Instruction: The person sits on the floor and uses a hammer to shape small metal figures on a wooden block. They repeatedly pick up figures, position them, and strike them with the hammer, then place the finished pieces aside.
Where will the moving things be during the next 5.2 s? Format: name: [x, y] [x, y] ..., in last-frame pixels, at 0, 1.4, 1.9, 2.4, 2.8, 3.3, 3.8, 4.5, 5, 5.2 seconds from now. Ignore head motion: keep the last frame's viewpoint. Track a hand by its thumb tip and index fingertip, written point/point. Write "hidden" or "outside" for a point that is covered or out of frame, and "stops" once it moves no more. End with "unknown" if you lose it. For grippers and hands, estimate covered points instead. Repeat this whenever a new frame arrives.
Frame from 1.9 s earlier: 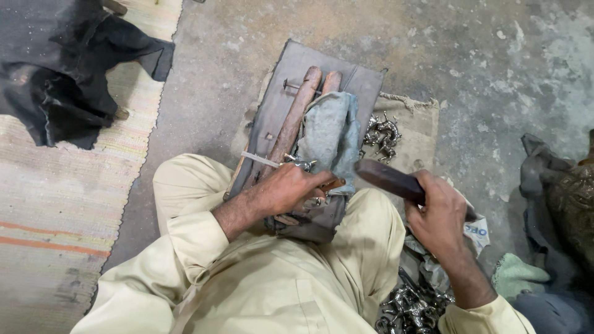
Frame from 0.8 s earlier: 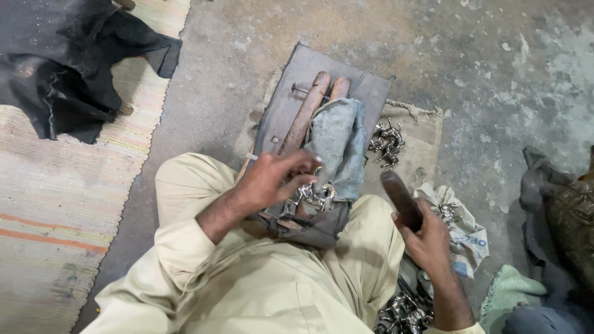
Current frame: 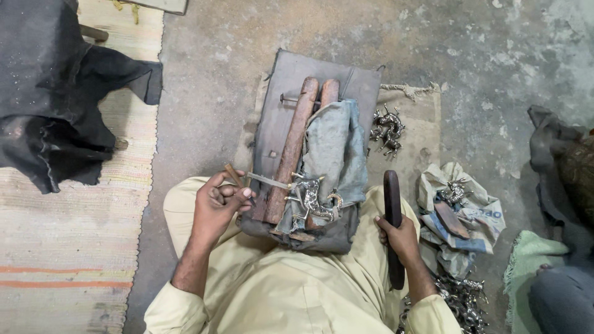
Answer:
dark wooden mallet stick: [394, 229] [430, 234] [448, 202] [436, 190] [432, 186] [449, 176] [417, 196] [428, 200] [453, 187] [456, 188]
small rust-brown chisel: [239, 183] [380, 188] [376, 193] [369, 186] [372, 182] [372, 181] [368, 175] [380, 191] stops
left hand: [246, 191]/[243, 174] [378, 197]/[386, 181] [372, 201]/[381, 186] [366, 194]/[374, 179] [367, 191]/[376, 176] [363, 189]/[377, 174] [366, 187]/[374, 169] [361, 195]/[382, 182] [370, 194]/[381, 181] [369, 193]/[381, 180]
right hand: [375, 216]/[379, 221] [421, 229]/[416, 215] [443, 209]/[450, 191] [433, 195]/[438, 180] [429, 190]/[437, 178] [433, 189]/[438, 177] [415, 207]/[422, 194] [430, 203]/[437, 191] [427, 196]/[436, 190] [425, 197]/[435, 191]

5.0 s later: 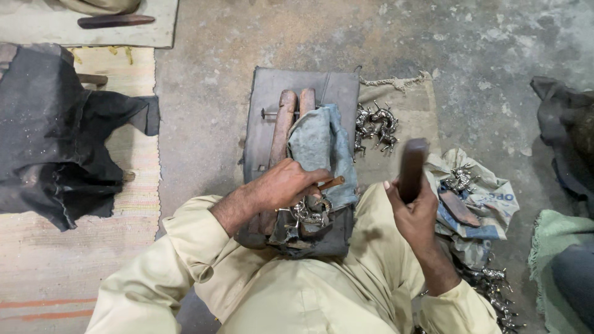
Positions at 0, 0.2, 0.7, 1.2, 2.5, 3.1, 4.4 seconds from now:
dark wooden mallet stick: [411, 174] [416, 175] [392, 193] [392, 199] [326, 174] [333, 148] [311, 140]
small rust-brown chisel: [327, 186] [327, 185] [328, 185] [320, 187] [271, 206] [263, 202] [264, 195]
left hand: [317, 194]/[328, 178] [317, 193]/[328, 177] [315, 192]/[331, 178] [305, 189]/[323, 177] [282, 208]/[268, 196] [279, 201]/[264, 193] [275, 197]/[263, 179]
right hand: [386, 188]/[395, 180] [385, 189]/[395, 181] [390, 192]/[397, 183] [391, 205]/[391, 188] [332, 183]/[324, 165] [327, 157]/[314, 145] [327, 148]/[313, 128]

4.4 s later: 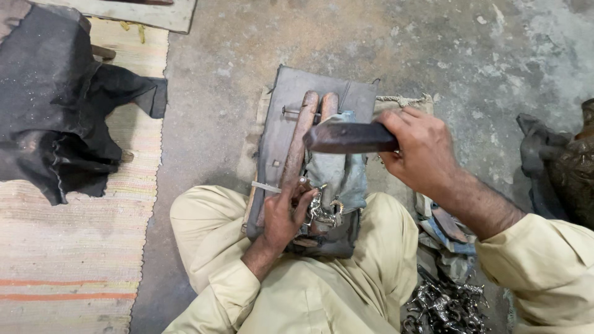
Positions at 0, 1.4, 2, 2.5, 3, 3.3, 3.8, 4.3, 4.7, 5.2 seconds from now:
dark wooden mallet stick: [367, 138] [393, 143] [391, 140] [392, 128] [414, 164] [396, 189] [413, 192] [418, 178] [423, 173] [415, 191]
small rust-brown chisel: [302, 187] [327, 176] [326, 171] [324, 175] [313, 168] [349, 182] stops
left hand: [312, 190]/[302, 171] [333, 185]/[326, 165] [332, 183]/[325, 163] [329, 184]/[325, 164] [321, 175]/[319, 160] [344, 193]/[352, 173] stops
right hand: [380, 148]/[372, 127] [398, 157]/[389, 140] [394, 150]/[388, 134] [397, 146]/[396, 130] [413, 176]/[406, 158] [388, 203]/[392, 193] [410, 196]/[414, 185] [412, 193]/[415, 178] stops

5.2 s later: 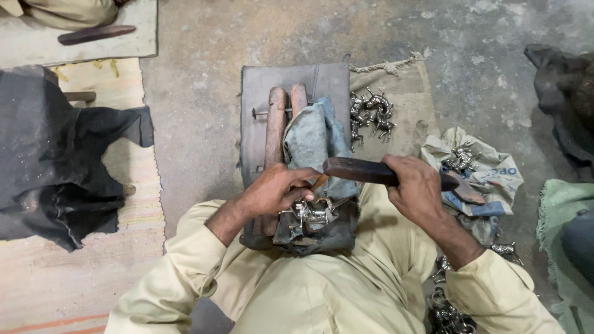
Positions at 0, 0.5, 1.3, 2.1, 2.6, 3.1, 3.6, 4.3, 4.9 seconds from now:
dark wooden mallet stick: [390, 175] [389, 181] [339, 178] [333, 147] [340, 141] [330, 136] [308, 130] [351, 171] [383, 209]
small rust-brown chisel: [317, 184] [310, 188] [276, 206] [274, 203] [273, 199] [270, 197] [266, 196] [272, 182] [330, 195]
left hand: [313, 196]/[319, 175] [304, 193]/[311, 173] [291, 208]/[278, 196] [289, 207]/[274, 196] [286, 204]/[271, 193] [284, 202]/[270, 190] [280, 200]/[267, 190] [277, 193]/[273, 172] [324, 205]/[333, 187]
right hand: [386, 176]/[388, 163] [385, 183]/[383, 167] [347, 191]/[344, 172] [337, 154]/[319, 146] [331, 151]/[313, 139] [331, 143]/[312, 132] [318, 144]/[305, 129] [349, 191]/[348, 174] [371, 224]/[377, 214]

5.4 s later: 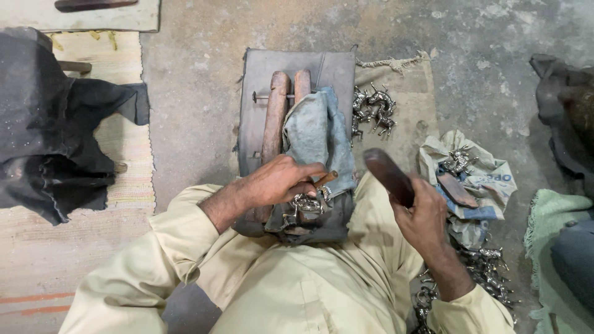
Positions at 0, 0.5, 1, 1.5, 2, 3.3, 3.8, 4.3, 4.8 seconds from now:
dark wooden mallet stick: [395, 184] [382, 184] [400, 176] [389, 180] [363, 189] [385, 153] [388, 130] [392, 131] [380, 147]
small rust-brown chisel: [323, 182] [323, 179] [322, 176] [318, 177] [303, 162] [313, 164] stops
left hand: [315, 194]/[321, 177] [316, 191]/[324, 172] [313, 189]/[323, 170] [308, 187]/[319, 170] [301, 177]/[307, 153] [313, 179]/[312, 155] stops
right hand: [393, 198]/[394, 177] [386, 191]/[391, 177] [386, 191]/[391, 176] [386, 191]/[391, 175] [352, 209]/[355, 197] [378, 158]/[379, 138] [378, 157]/[381, 140] [380, 158]/[384, 142] [376, 164]/[380, 148]

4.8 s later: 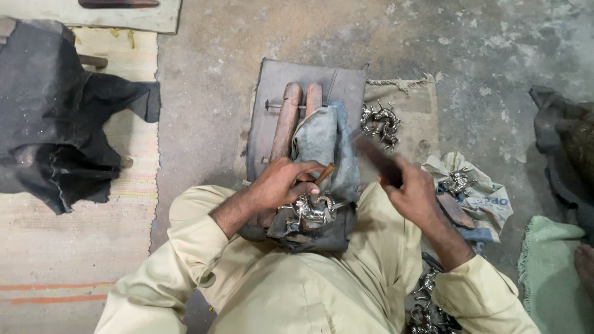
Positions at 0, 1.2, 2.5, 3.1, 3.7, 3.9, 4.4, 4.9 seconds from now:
dark wooden mallet stick: [385, 165] [376, 159] [369, 170] [372, 212] [385, 207] [385, 183] [396, 167] [403, 180]
small rust-brown chisel: [321, 178] [314, 177] [307, 175] [279, 170] [325, 185] [329, 187] [335, 189] [336, 190]
left hand: [318, 191]/[324, 169] [310, 190]/[312, 177] [301, 187]/[306, 174] [284, 181]/[284, 170] [328, 201]/[323, 181] [331, 203]/[326, 182] [336, 205]/[331, 188] [335, 204]/[333, 187]
right hand: [380, 180]/[385, 165] [374, 176]/[376, 163] [371, 175]/[373, 162] [354, 208]/[359, 203] [368, 213]/[371, 205] [374, 197]/[381, 186] [400, 186]/[397, 167] [398, 185]/[403, 169]

